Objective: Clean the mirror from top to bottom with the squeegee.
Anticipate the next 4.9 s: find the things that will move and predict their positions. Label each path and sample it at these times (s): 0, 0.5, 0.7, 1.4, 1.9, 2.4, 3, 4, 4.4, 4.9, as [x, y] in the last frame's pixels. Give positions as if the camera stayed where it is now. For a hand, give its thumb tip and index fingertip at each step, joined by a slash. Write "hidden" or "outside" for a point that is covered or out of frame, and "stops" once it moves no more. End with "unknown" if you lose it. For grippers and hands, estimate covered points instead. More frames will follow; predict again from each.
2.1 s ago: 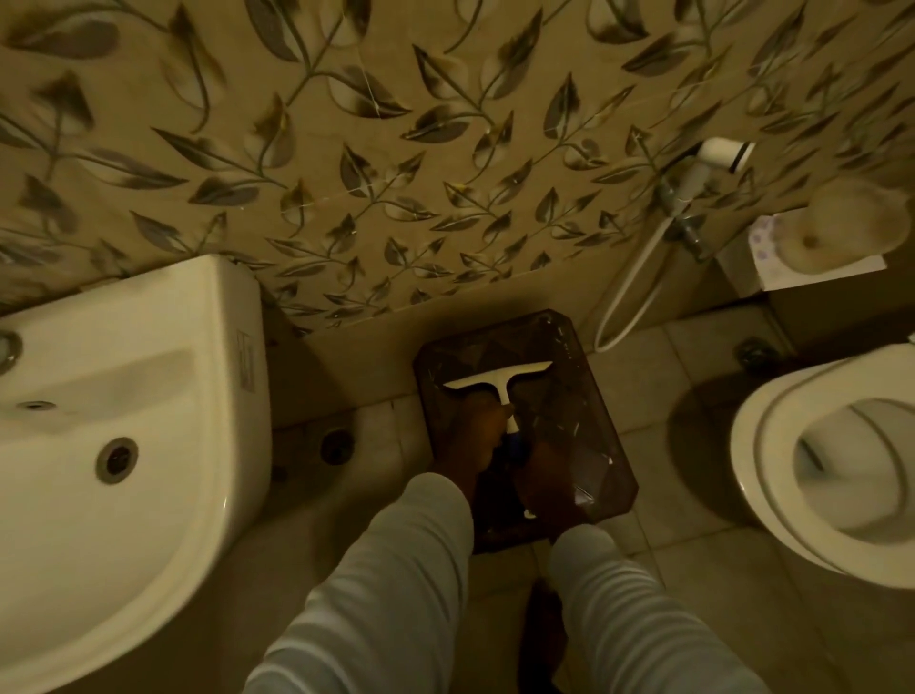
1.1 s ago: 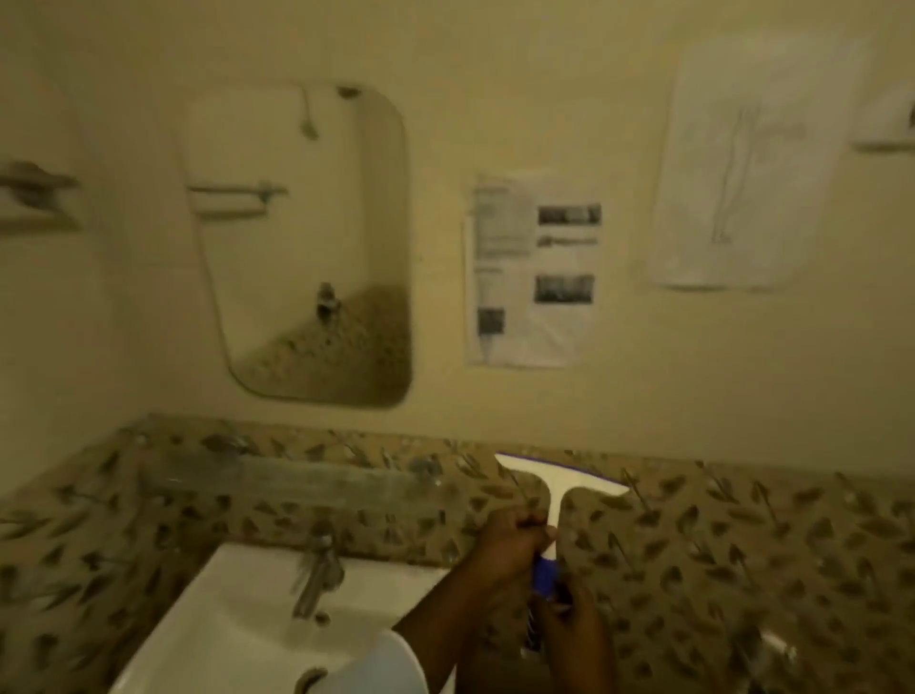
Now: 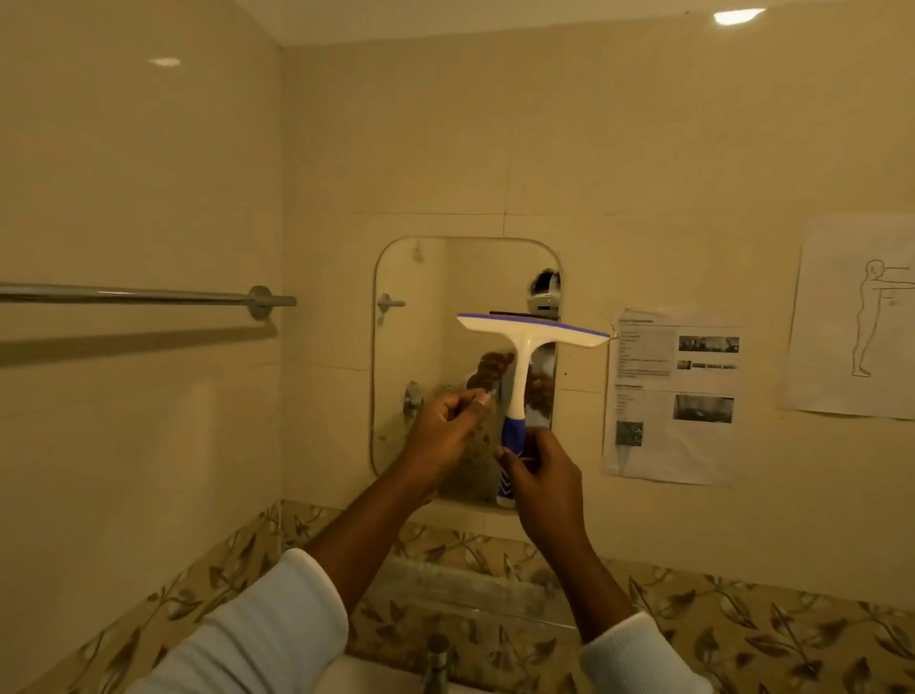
white squeegee with blue grip: [518, 393] [478, 333] [463, 320] [426, 302] [415, 285] [399, 329] [397, 383] [394, 425] [392, 448] [389, 473]
left hand: [483, 395]/[486, 390] [491, 349]/[500, 358] [471, 327]/[481, 340] [426, 309]/[436, 344] [413, 285]/[424, 319] [401, 328]/[407, 363] [400, 384]/[405, 420] [394, 425]/[400, 460] [392, 449]/[399, 485] [390, 476]/[397, 511]
right hand: [498, 449]/[507, 438] [479, 379]/[481, 365] [476, 364]/[478, 351] [576, 286]/[594, 238] stops

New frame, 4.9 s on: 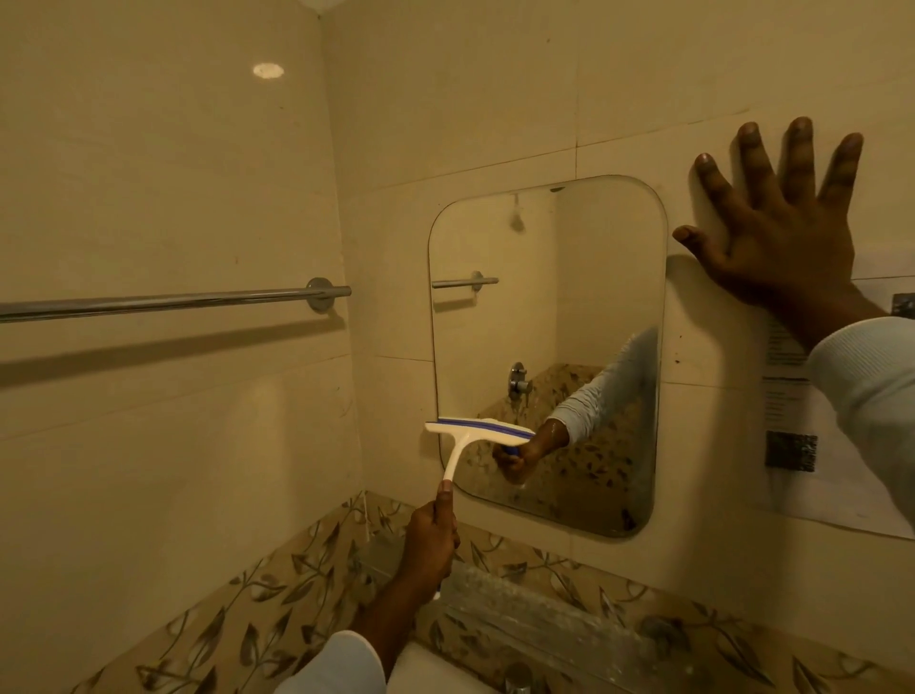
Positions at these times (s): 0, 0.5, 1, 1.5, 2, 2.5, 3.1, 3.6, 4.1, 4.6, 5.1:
white squeegee with blue grip: [446, 481] [449, 506] [448, 538] [435, 359] [489, 244] [490, 283] [492, 337] [492, 386] [490, 428] [487, 476] [487, 527]
left hand: [446, 484]/[455, 525] [446, 510]/[454, 550] [449, 541]/[452, 588] [440, 360]/[457, 403] [488, 243]/[507, 286] [494, 282]/[504, 327] [494, 338]/[502, 381] [493, 387]/[505, 429] [493, 430]/[499, 472] [490, 480]/[494, 520] [488, 534]/[491, 573]

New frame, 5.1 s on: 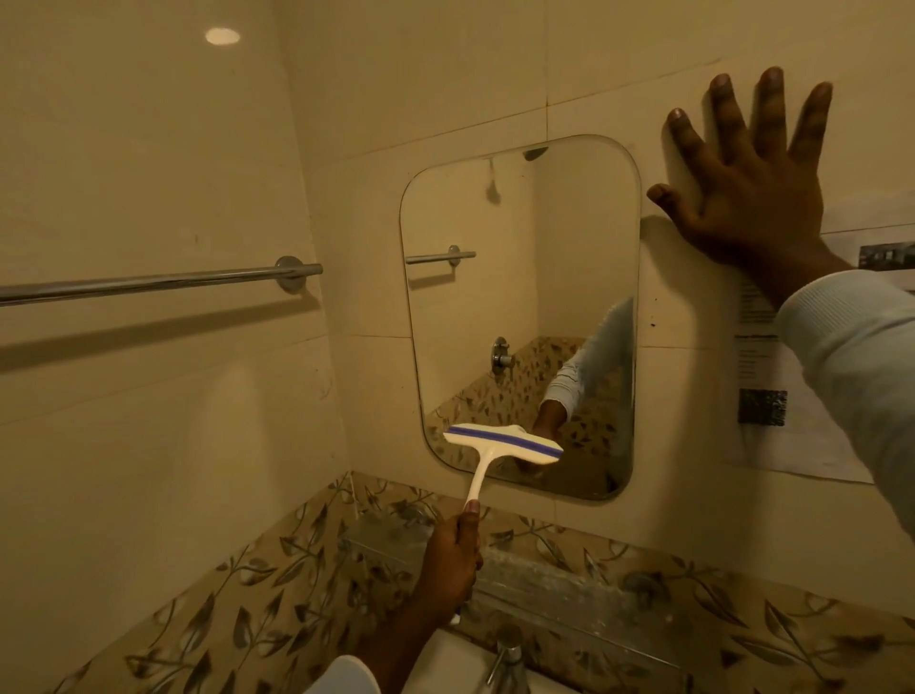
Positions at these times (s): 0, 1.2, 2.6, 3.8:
white squeegee with blue grip: [472, 498] [517, 198] [533, 335] [539, 473]
left hand: [473, 505]/[477, 542] [515, 198]/[539, 244] [532, 341]/[547, 378] [543, 482]/[552, 518]
right hand: [654, 189]/[688, 102] [671, 175]/[688, 100] stops

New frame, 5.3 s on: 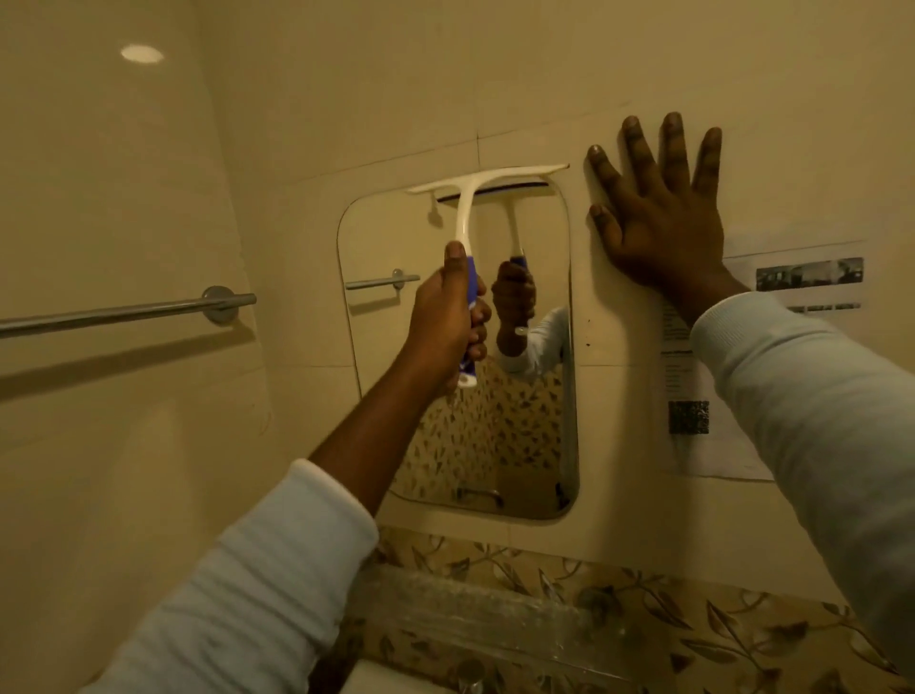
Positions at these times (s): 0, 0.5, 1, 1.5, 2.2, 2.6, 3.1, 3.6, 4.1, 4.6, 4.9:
white squeegee with blue grip: [462, 249] [451, 269] [450, 331] [449, 400] [446, 496] [444, 566] [355, 365] [351, 263] [352, 275] [350, 332] [354, 365]
left hand: [452, 247]/[481, 292] [446, 269]/[465, 307] [448, 335]/[465, 371] [448, 405]/[463, 437] [445, 503]/[454, 539] [438, 565]/[448, 609] [349, 368]/[374, 405] [343, 263]/[371, 301] [346, 276]/[369, 318] [342, 334]/[365, 372] [348, 367]/[367, 406]

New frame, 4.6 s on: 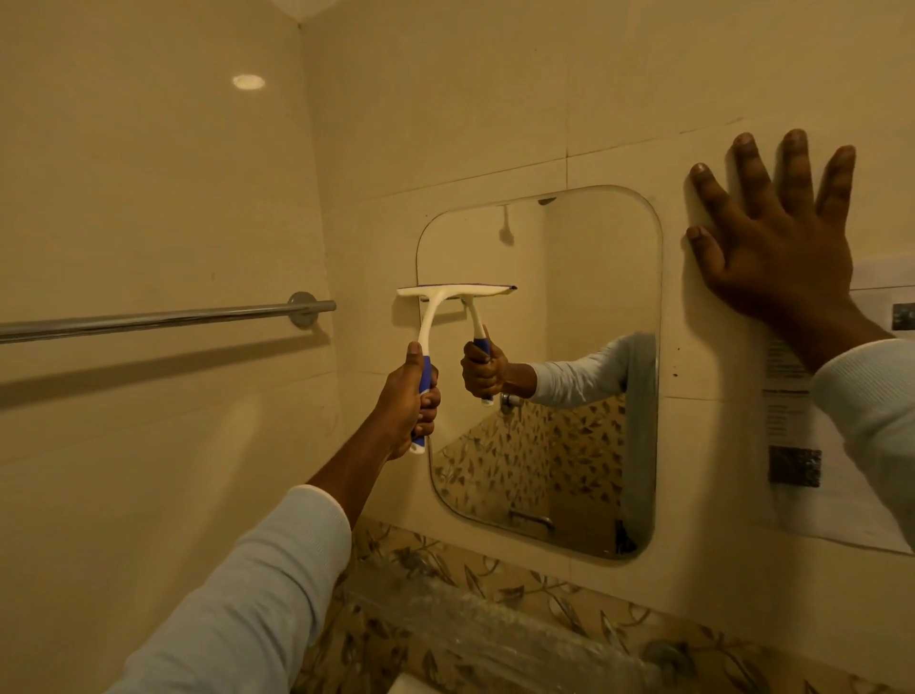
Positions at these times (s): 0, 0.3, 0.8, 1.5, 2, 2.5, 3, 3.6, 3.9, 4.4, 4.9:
white squeegee with blue grip: [423, 345] [424, 377] [428, 416] [426, 470] [426, 515] [422, 553] [410, 371] [475, 280] [479, 281] [483, 332] [483, 373]
left hand: [416, 346]/[435, 386] [419, 380]/[434, 420] [421, 419]/[436, 459] [418, 471]/[429, 514] [420, 515]/[430, 563] [415, 549]/[423, 592] [405, 368]/[423, 409] [473, 270]/[486, 319] [476, 272]/[491, 324] [480, 328]/[493, 376] [481, 370]/[492, 416]

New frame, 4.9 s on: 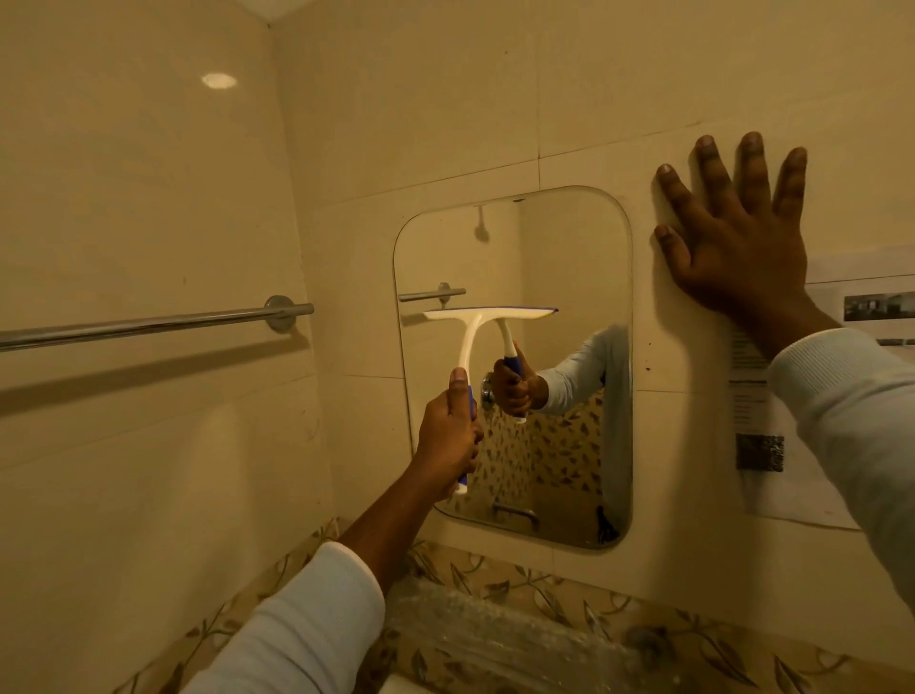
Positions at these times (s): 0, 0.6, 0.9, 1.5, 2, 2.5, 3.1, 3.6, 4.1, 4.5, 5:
white squeegee with blue grip: [462, 372] [463, 440] [464, 493] [468, 574] [483, 385] [521, 259] [533, 319] [542, 381] [545, 442] [548, 490] [547, 536]
left hand: [460, 370]/[472, 415] [463, 437]/[468, 483] [464, 491]/[472, 537] [463, 569]/[475, 618] [480, 378]/[501, 424] [517, 250]/[535, 302] [534, 311]/[555, 355] [543, 380]/[563, 423] [550, 446]/[564, 484] [551, 496]/[564, 534] [548, 543]/[561, 584]

